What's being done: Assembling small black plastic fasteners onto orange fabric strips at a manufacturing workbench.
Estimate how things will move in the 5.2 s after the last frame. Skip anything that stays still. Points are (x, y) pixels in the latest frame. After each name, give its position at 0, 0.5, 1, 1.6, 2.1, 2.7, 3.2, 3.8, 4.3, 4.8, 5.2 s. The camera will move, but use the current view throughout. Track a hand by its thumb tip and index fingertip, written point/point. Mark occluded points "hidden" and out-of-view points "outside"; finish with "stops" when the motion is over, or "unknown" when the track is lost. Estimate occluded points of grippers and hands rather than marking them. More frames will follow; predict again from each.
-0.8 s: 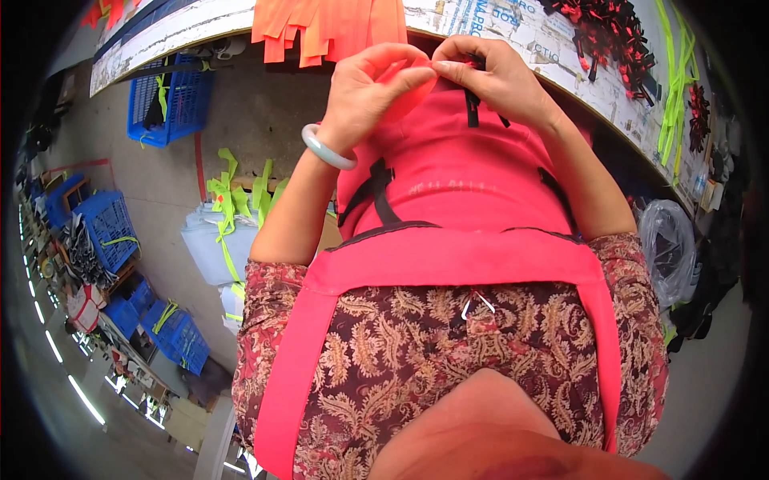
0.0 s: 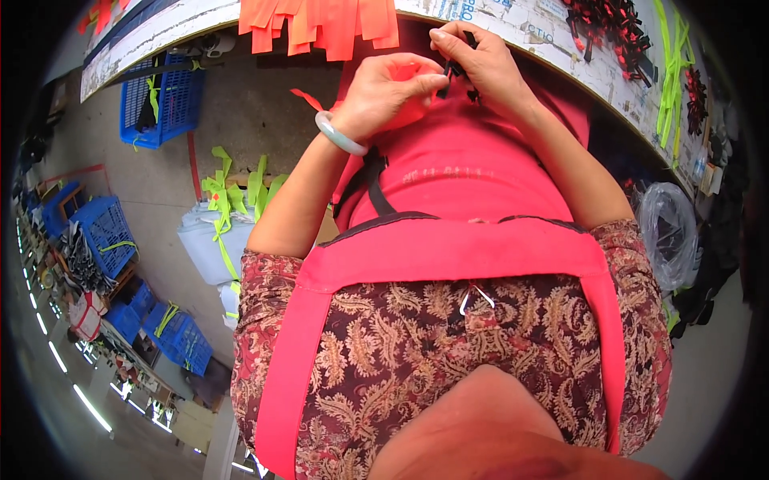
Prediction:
orange fabric zipper strip: (406, 110) (403, 117) (406, 109) (411, 83) (407, 80) (395, 77) (396, 84) (401, 71) (397, 85) stops
black zipper pull with orange slider: (446, 79) (436, 76) (457, 62) (445, 72) (449, 84) (422, 86) (424, 94) (442, 86) (430, 104) (432, 107) (418, 109)
bunch of black zipper pulls: (471, 77) (489, 93) (500, 88) (480, 94) (482, 97) (484, 93) (485, 99) (480, 94) (474, 95) stops
left hand: (438, 74)/(438, 75) (440, 88)/(437, 94) (430, 73)/(439, 74) (431, 74)/(437, 64) (427, 73)/(434, 65) (406, 56)/(414, 55) (408, 63)/(418, 63) (420, 81)/(424, 74) (416, 86)/(424, 72) (416, 90)/(430, 77) (418, 82)/(427, 75)
right hand: (435, 35)/(435, 48) (448, 49)/(435, 65) (458, 39)/(443, 49) (447, 62)/(442, 64) (448, 63)/(445, 64) (446, 57)/(439, 55) (437, 72)/(443, 72) (442, 62)/(437, 61) (430, 89)/(430, 72) stops

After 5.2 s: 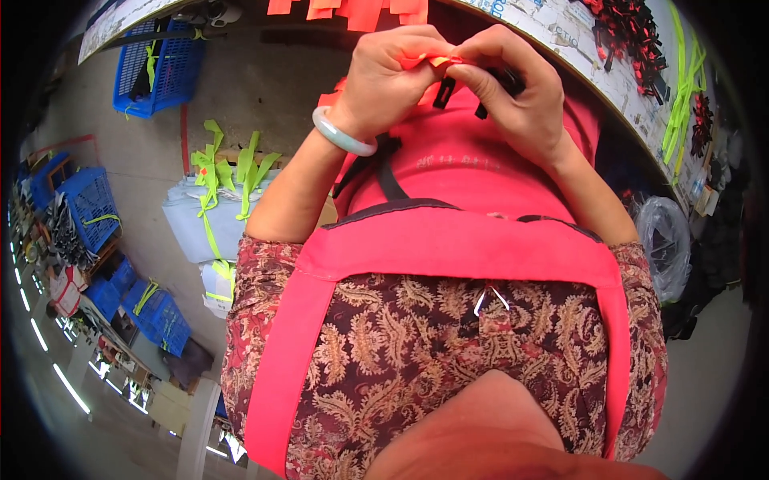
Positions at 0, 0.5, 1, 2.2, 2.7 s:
orange fabric zipper strip: (425, 60) (432, 55) (430, 50) (398, 27) (420, 70)
black zipper pull with orange slider: (445, 90) (453, 86) (459, 84) hidden hidden
bunch of black zipper pulls: (503, 83) (505, 75) (516, 72) (463, 18) (475, 51)
left hand: (447, 63)/(458, 57) (454, 59)/(464, 49) (464, 51)/(466, 42) (445, 47)/outside (435, 42)/(432, 40)
right hand: (460, 70)/(460, 56) (465, 61)/(465, 47) (472, 57)/(471, 45) (423, 21)/(414, 21) (448, 41)/(447, 39)

